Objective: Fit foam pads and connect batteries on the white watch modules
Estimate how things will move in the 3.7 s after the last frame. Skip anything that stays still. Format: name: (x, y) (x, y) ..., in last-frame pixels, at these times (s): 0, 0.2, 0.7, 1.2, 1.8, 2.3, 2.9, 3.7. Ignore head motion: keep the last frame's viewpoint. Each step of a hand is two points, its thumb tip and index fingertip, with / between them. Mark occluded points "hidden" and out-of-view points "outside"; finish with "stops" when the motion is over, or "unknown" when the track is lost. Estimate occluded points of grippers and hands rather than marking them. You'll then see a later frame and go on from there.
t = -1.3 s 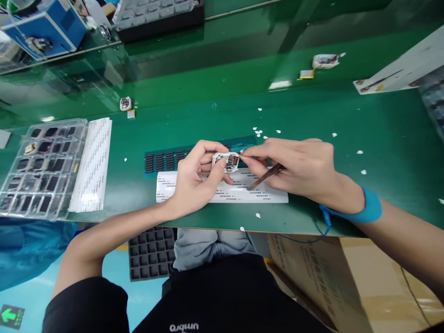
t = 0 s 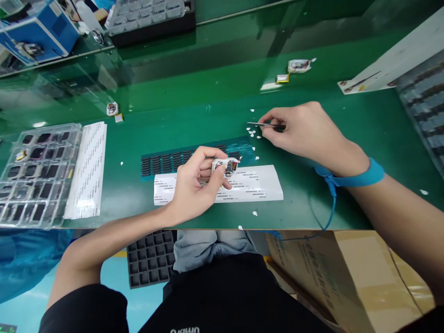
metal tweezers: (269, 125) (270, 124) (256, 170) (254, 173) (253, 172) (251, 174) (245, 183) (240, 194)
right hand: (266, 129)/(259, 128) (267, 127)/(257, 125) (247, 152)/(235, 155) (251, 150)/(235, 160) (250, 150)/(235, 156) (259, 150)/(239, 158) (257, 157)/(233, 163) (251, 168)/(232, 164)

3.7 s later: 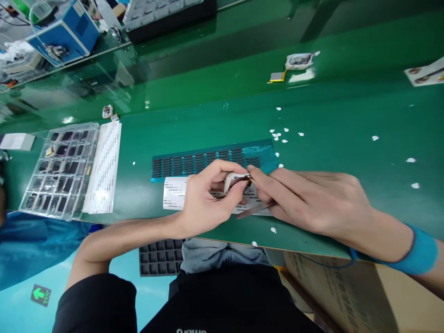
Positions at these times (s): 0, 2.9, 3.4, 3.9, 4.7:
metal tweezers: (257, 209) hidden hidden (370, 120) (300, 167)

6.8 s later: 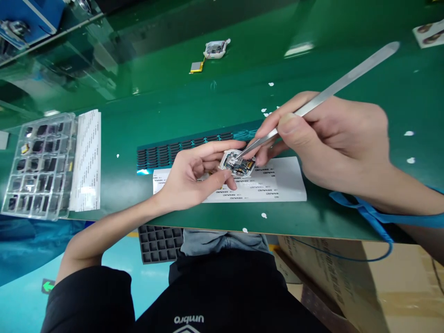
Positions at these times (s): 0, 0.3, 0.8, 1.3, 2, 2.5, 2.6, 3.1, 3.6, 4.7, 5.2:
white watch module with yellow battery: (237, 164) (238, 164) (237, 166) (236, 165) (233, 168) (231, 167) (230, 167) (229, 166) (231, 162) (240, 173) (238, 175)
metal tweezers: (316, 102) (311, 105) (306, 107) (310, 110) (314, 121) (313, 122) (312, 121) (306, 132) (316, 85) (295, 103) (287, 126)
small white adhesive tape piece: (236, 160) (235, 162) (232, 163) (231, 162) (230, 163) (229, 164) (229, 164) (227, 162) hidden hidden hidden
left hand: (237, 173)/(248, 149) (236, 176)/(248, 150) (235, 178)/(249, 153) (235, 176)/(249, 154) (232, 168)/(243, 154) (233, 165)/(239, 156) (233, 164)/(238, 156) (232, 165)/(234, 156) (230, 160)/(233, 151) (237, 170)/(239, 163) (238, 168)/(229, 175)
right hand: (277, 122)/(261, 145) (271, 123)/(257, 146) (265, 124)/(253, 145) (263, 130)/(251, 150) (260, 139)/(247, 151) (256, 142)/(243, 153) (260, 141)/(244, 153) (262, 137)/(241, 157) (311, 76)/(278, 78) (264, 119)/(262, 133) (263, 137)/(247, 145)

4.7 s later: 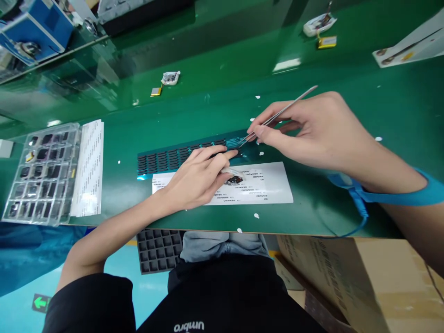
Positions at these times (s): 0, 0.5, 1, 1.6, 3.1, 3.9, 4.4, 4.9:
white watch module with yellow battery: (233, 177) (232, 179) (234, 194) (193, 131) (200, 143) (199, 136) (109, 89) hidden
white watch module with yellow battery: (170, 79) (170, 79) (170, 79) (170, 79) (170, 79) (170, 79) (170, 79) (122, 83)
metal tweezers: (277, 115) (272, 134) (299, 109) (292, 172) (257, 198) (267, 190) (275, 193) (270, 182)
small black foam pad: hidden (237, 148) (249, 103) (221, 133) (208, 156) hidden hidden hidden
left hand: (230, 174)/(232, 167) (231, 172)/(224, 178) (236, 193)/(237, 193) (196, 132)/(190, 130) (208, 148)/(190, 156) (220, 148)/(198, 144) (116, 91)/(107, 85) (139, 92)/(131, 91)
right hand: (252, 128)/(251, 140) (251, 144)/(239, 151) (269, 106)/(257, 104) (254, 156)/(219, 156) (238, 177)/(212, 181) (246, 174)/(223, 165) (244, 166)/(230, 172) (246, 159)/(223, 161)

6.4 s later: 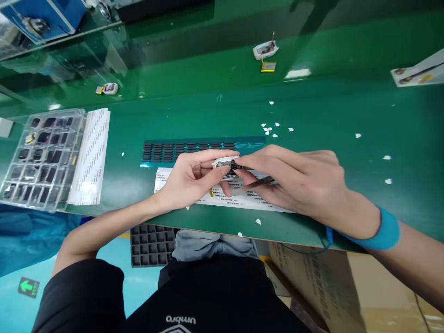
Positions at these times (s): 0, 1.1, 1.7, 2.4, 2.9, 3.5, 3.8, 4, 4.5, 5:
white watch module with yellow battery: (227, 167) (228, 180) (227, 178) (226, 178) (224, 179) (232, 179) (233, 190) (245, 207) (240, 195) (237, 193)
metal tweezers: (259, 182) (265, 193) (260, 187) (248, 197) (245, 199) (264, 161) (288, 154) (332, 116) (298, 132) (290, 136)
left hand: (238, 170)/(245, 159) (250, 186)/(244, 177) (237, 175)/(233, 167) (240, 180)/(222, 168) (247, 178)/(219, 174) (242, 183)/(231, 173) (250, 194)/(241, 187) (251, 211)/(250, 205) (239, 193)/(251, 188) (238, 193)/(249, 189)
right hand: (244, 164)/(237, 168) (271, 162)/(246, 171) (272, 158)/(248, 165) (261, 171)/(237, 177) (252, 179)/(238, 182) (233, 173)/(248, 178) (252, 157)/(271, 182) (283, 116)/(285, 156) (272, 139)/(294, 161) (274, 132)/(277, 160)

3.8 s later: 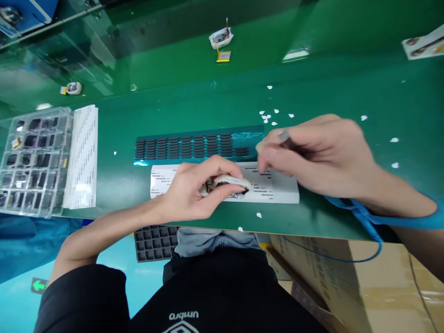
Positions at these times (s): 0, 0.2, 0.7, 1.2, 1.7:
white watch module with yellow battery: (232, 185) (244, 201) (239, 188) stops
metal tweezers: (290, 143) (339, 97) (300, 118) (290, 123) (298, 120)
left hand: (250, 189)/(239, 182) (251, 207)/(249, 201) (238, 188)/(251, 182) (237, 188)/(248, 183) (240, 187)/(242, 185)
right hand: (251, 150)/(271, 175) (284, 101)/(286, 146) (272, 128)/(296, 151) (273, 120)/(276, 150) (278, 116)/(281, 143)

